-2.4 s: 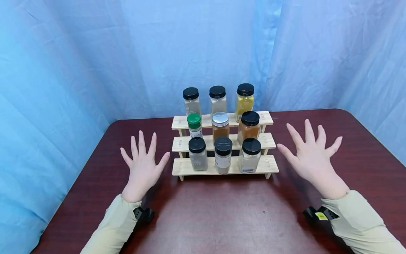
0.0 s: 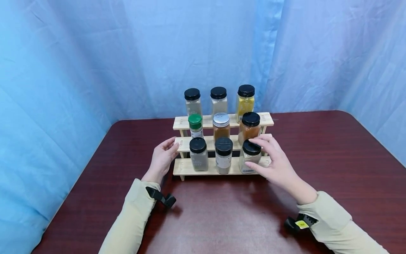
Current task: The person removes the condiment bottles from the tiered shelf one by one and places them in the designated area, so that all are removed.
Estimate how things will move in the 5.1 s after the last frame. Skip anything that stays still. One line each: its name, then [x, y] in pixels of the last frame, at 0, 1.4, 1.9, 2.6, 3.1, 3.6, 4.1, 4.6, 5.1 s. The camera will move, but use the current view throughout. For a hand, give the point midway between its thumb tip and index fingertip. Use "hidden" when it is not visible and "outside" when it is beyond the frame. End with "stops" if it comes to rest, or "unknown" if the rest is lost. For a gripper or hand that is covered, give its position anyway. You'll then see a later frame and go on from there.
square jar of beige powder with black lid: [251, 157] [251, 157] [256, 158] [286, 145] [293, 141] [293, 136] [288, 134] [287, 133] [285, 132]
right hand: [251, 152] [250, 153] [256, 156] [292, 143] [297, 138] [298, 134] [292, 130] [289, 129] [287, 127]

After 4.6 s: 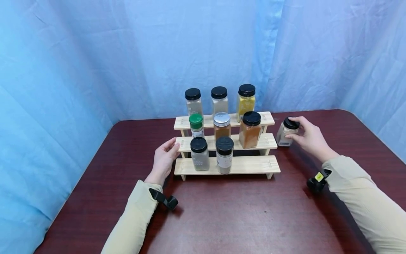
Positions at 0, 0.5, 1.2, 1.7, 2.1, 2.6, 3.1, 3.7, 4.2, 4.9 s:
right hand: [290, 128] [288, 126] [288, 125] [298, 117] [291, 116] [260, 132] [233, 141] [226, 149] stops

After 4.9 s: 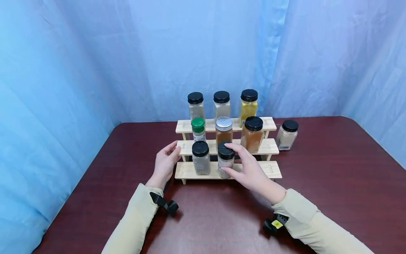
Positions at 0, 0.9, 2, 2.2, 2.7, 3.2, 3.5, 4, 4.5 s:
round spice bottle with white label and black cap: [226, 160] [226, 162] [229, 161] [237, 163] [255, 163] [277, 158] [292, 154] [307, 142] [311, 139]
right hand: [227, 156] [227, 157] [232, 158] [240, 161] [258, 160] [283, 156] [297, 149] [316, 136] [319, 129]

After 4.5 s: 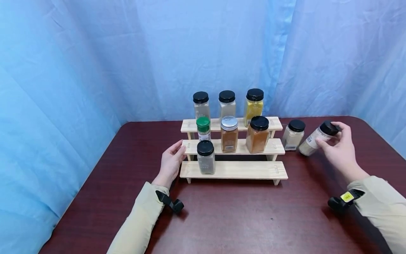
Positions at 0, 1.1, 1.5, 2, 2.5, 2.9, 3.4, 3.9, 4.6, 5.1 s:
right hand: [326, 129] [322, 127] [327, 119] [303, 129] [263, 147] [234, 154] [213, 162] [206, 159] stops

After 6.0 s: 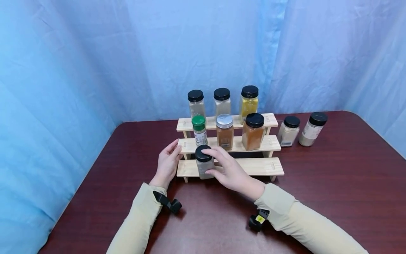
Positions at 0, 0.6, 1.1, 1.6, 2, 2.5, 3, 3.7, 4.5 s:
square jar of gray powder with black lid: [205, 162] [219, 165] [235, 165] [264, 163] [288, 157] [309, 151] [332, 144] [335, 137] [332, 132]
right hand: [208, 161] [221, 163] [238, 164] [268, 163] [294, 158] [317, 150] [338, 142] [342, 132] [340, 127]

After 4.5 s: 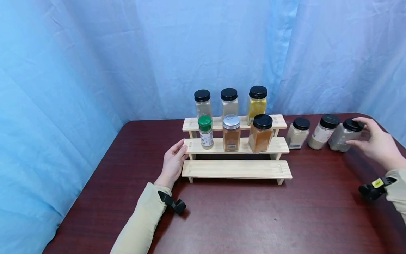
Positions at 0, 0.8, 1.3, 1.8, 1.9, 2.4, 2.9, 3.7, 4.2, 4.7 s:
right hand: [353, 129] [354, 128] [362, 124] [365, 122] [362, 121] [333, 121] [306, 126] [276, 126] [266, 125] [264, 127]

